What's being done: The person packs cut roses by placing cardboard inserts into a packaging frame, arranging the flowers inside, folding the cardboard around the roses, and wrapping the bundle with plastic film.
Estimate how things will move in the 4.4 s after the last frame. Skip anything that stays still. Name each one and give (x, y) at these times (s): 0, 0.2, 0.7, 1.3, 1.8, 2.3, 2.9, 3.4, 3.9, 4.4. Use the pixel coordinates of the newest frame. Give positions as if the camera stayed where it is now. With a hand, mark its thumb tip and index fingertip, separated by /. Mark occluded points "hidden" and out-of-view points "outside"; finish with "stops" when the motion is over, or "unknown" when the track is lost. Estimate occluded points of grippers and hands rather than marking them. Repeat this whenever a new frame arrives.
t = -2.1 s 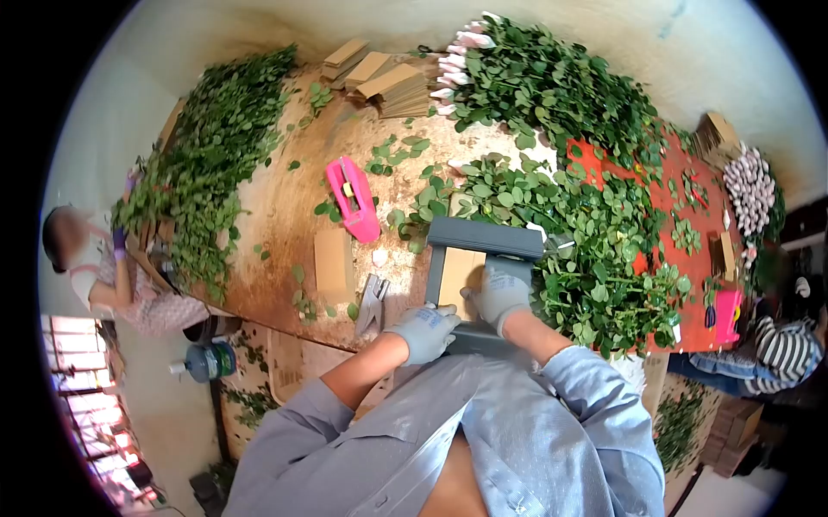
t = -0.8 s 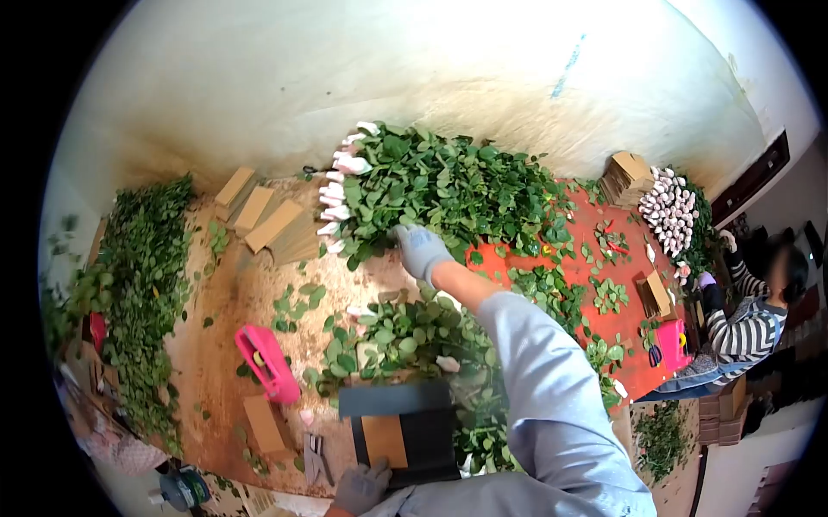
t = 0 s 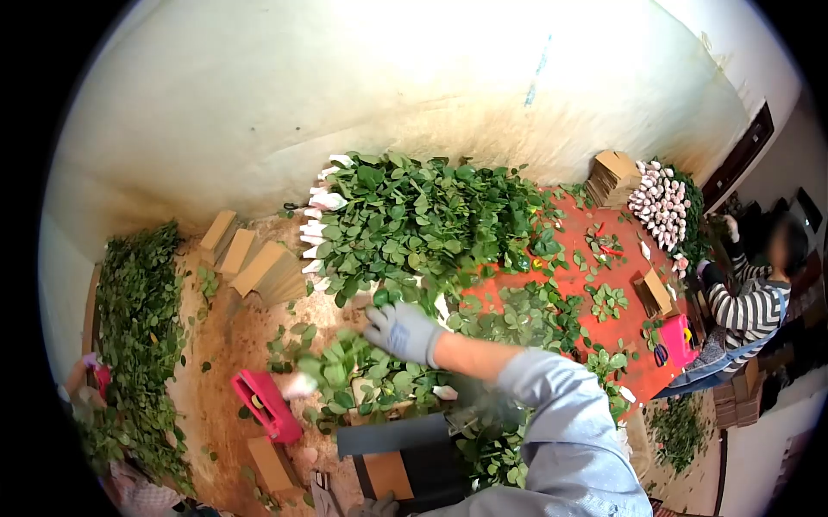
pink rose with leafy stem: (388, 352) (402, 384) (423, 396) stops
pink rose with leafy stem: hidden hidden (450, 280) (453, 294) (462, 324) (425, 352) stops
white mesh bud sleeve: (300, 385) (316, 387) (348, 404) stops
left hand: outside/(393, 504) (388, 514)/(389, 496) (389, 503)/(390, 485) (386, 491)/(388, 473) (384, 487)/(387, 469) (384, 488)/(385, 471) (383, 490)/(383, 474) (383, 492)/(382, 476) stops
right hand: (383, 338)/(375, 329) (408, 383)/(403, 375) (482, 264)/(489, 252) (484, 303)/(488, 289) (544, 346)/(541, 337) (522, 255)/(519, 250) (522, 247)/(523, 233) (523, 243)/(523, 233) (528, 248)/(524, 237) (532, 255)/(531, 248)

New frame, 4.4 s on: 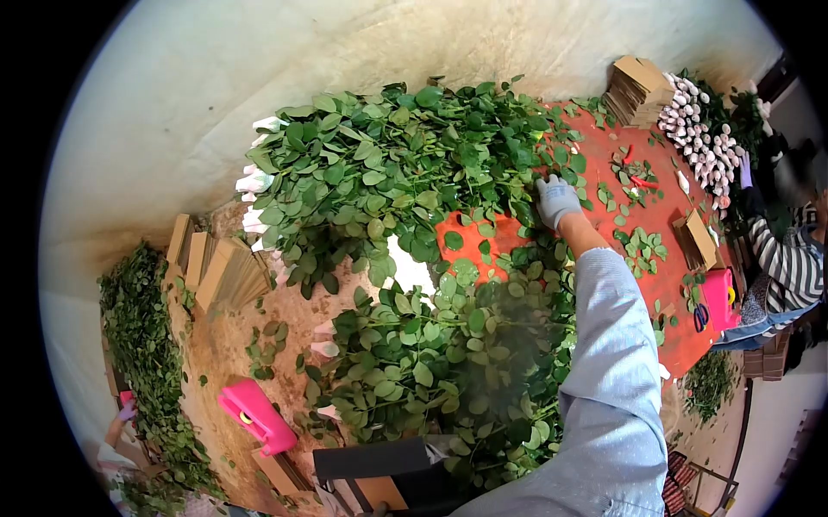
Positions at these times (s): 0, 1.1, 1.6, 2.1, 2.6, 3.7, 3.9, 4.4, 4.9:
pink rose with leafy stem: (453, 207) (451, 286) (425, 275) (409, 303) (381, 378) (446, 495) (441, 497) (445, 498) (448, 497)
white mesh bud sleeve: hidden hidden hidden (352, 362) (284, 386) (396, 485) (396, 487) (402, 486) (369, 495)
left hand: (381, 506)/(381, 488) outside/(390, 516) outside/(391, 515) outside/(392, 516) outside/(391, 514) outside outside/(359, 514) outside/(356, 515) outside
right hand: (544, 195)/(541, 185) (659, 298)/(658, 281) (371, 320)/(359, 307) (360, 356)/(345, 346) (318, 502)/(279, 487) (393, 510)/(392, 500) (391, 513)/(390, 502) (396, 510)/(391, 502) (397, 509)/(392, 502)

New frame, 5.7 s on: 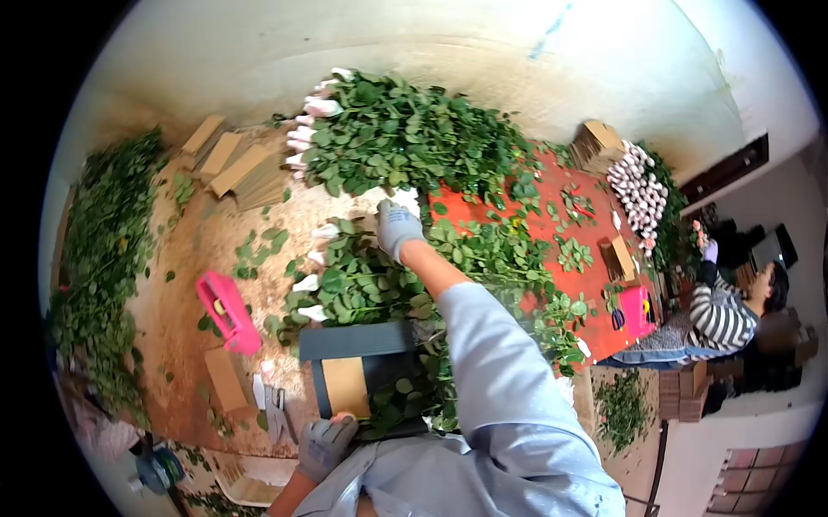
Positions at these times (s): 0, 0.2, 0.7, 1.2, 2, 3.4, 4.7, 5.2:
pink rose with leafy stem: (391, 308) (391, 308) (391, 308) (391, 308) (391, 308) (391, 308) (409, 324) (416, 372)
pink rose with leafy stem: (411, 238) (413, 244) (425, 317) (403, 385) (399, 402) stops
white mesh bud sleeve: (325, 231) (325, 231) (287, 349) (328, 396) (339, 404) (288, 362) stops
white mesh bud sleeve: (312, 313) (312, 313) (312, 313) (312, 313) (312, 313) (312, 313) (290, 325) (335, 379)
left hand: (352, 442)/(356, 426) (351, 441)/(357, 425) (347, 439)/(352, 426) (344, 441)/(350, 426) (332, 416)/(329, 399) (343, 430)/(354, 419) (347, 439)/(352, 416) (345, 439)/(352, 418)
right hand: (379, 222)/(382, 213) (396, 240)/(398, 238) (448, 329)/(433, 302) (407, 399)/(402, 385) (365, 403)/(349, 388) (374, 271)/(373, 256) (473, 343)/(451, 323) (453, 381)/(447, 370)

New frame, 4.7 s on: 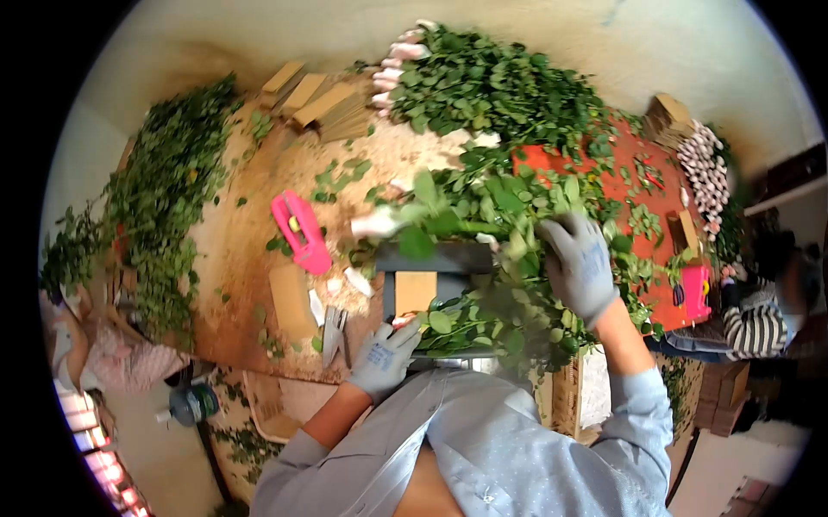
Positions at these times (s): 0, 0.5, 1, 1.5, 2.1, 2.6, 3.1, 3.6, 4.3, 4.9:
pink rose with leafy stem: (498, 226) (487, 300) (489, 301) (483, 303) (477, 313) stops
white mesh bud sleeve: (375, 225) (404, 302) (412, 306) (406, 306) (399, 308) (407, 307) (377, 304) (359, 282) stops
left hand: (407, 360)/(417, 336) (405, 359)/(417, 337) (406, 359)/(415, 337) (407, 356)/(418, 335) (405, 351)/(410, 326) (383, 310)/(385, 306) (352, 308)/(352, 302) (408, 366)/(416, 332) (401, 358)/(416, 324) (402, 352)/(418, 321)
right hand: (556, 254)/(539, 227) (524, 311)/(520, 299) (526, 306)/(521, 295) (446, 309)/(436, 287) (426, 316)/(414, 296) (429, 310)/(413, 291) (430, 305)/(418, 293) (427, 311)/(420, 297) (422, 285)/(418, 267) (467, 181)/(465, 176)

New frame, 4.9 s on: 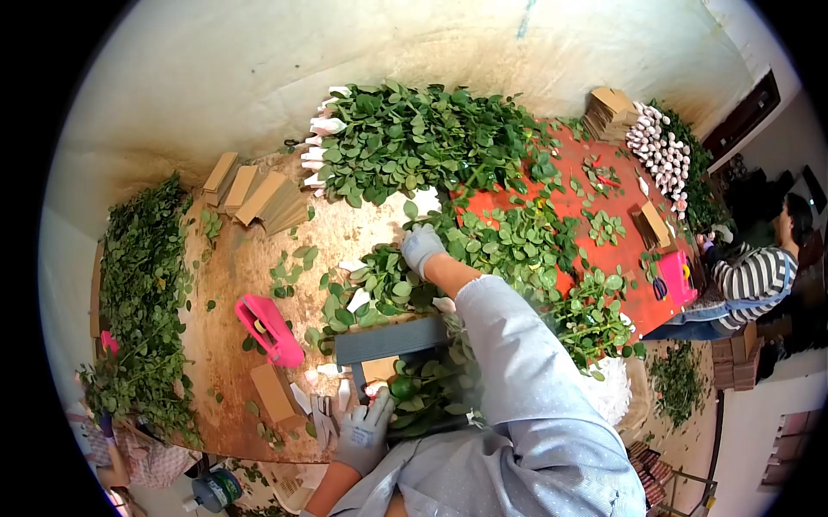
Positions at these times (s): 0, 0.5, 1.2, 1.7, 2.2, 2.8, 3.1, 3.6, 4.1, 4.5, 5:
pink rose with leafy stem: (433, 265) (448, 275) (450, 352) (446, 361) (444, 362) (445, 359) (443, 362) (443, 368) (434, 362) stops
pink rose with leafy stem: hidden hidden hidden hidden hidden hidden hidden hidden (406, 186) (399, 190) (413, 213)
white mesh bud sleeve: (358, 300) (333, 311) (369, 376) (371, 370) (376, 369) (350, 368) (328, 367) stops
left hand: (383, 431)/(390, 401) (383, 433)/(387, 403) (379, 436)/(386, 403) (383, 436)/(385, 402) (357, 384)/(357, 370) (329, 386)/(325, 379) (352, 406)/(354, 391) (380, 416)/(383, 394) (383, 417)/(382, 392) (384, 419)/(383, 394) (348, 382)/(365, 384)
right hand: (410, 249)/(407, 243) (456, 279)/(447, 269) (469, 360)/(467, 348) (390, 377)/(384, 366) (399, 374)/(389, 360) (396, 368)/(391, 359) (400, 373)/(385, 361) (386, 383)/(380, 370) (390, 191)/(386, 184) (368, 184)/(368, 173) (388, 218)/(382, 212)

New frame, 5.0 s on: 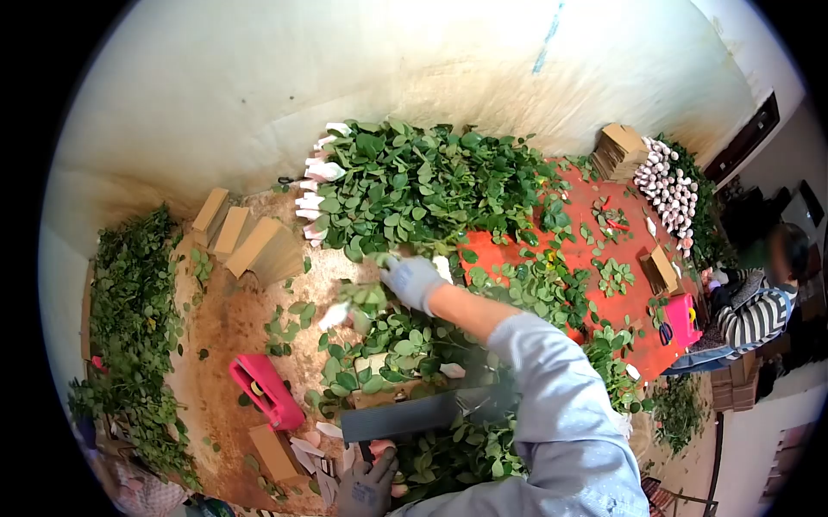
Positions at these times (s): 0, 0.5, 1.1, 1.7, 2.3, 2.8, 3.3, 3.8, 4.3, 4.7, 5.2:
pink rose with leafy stem: (420, 278) (434, 316) stops
pink rose with leafy stem: (408, 174) (408, 174) (395, 176) (442, 263) (613, 298) (572, 272) (477, 415) (462, 436) (457, 428) (452, 430) (456, 421)
left hand: (355, 456)/(374, 458) (391, 472)/(395, 463) (382, 464)/(379, 446) (393, 475)/(384, 453) (390, 482)/(394, 465) (391, 484)/(393, 468) (388, 480)/(393, 462) (390, 483)/(392, 469) (388, 480)/(394, 461) (376, 470)/(378, 451) (360, 459)/(358, 453)
right hand: (393, 283)/(387, 275) (416, 326)/(411, 315) (362, 170)/(356, 155) (406, 272)/(401, 264) (629, 333)/(663, 305) (558, 263)/(553, 253) (439, 450)/(432, 443) (409, 465)/(400, 454) (405, 452)/(395, 441) (403, 449)/(394, 438) (403, 444)/(394, 435)

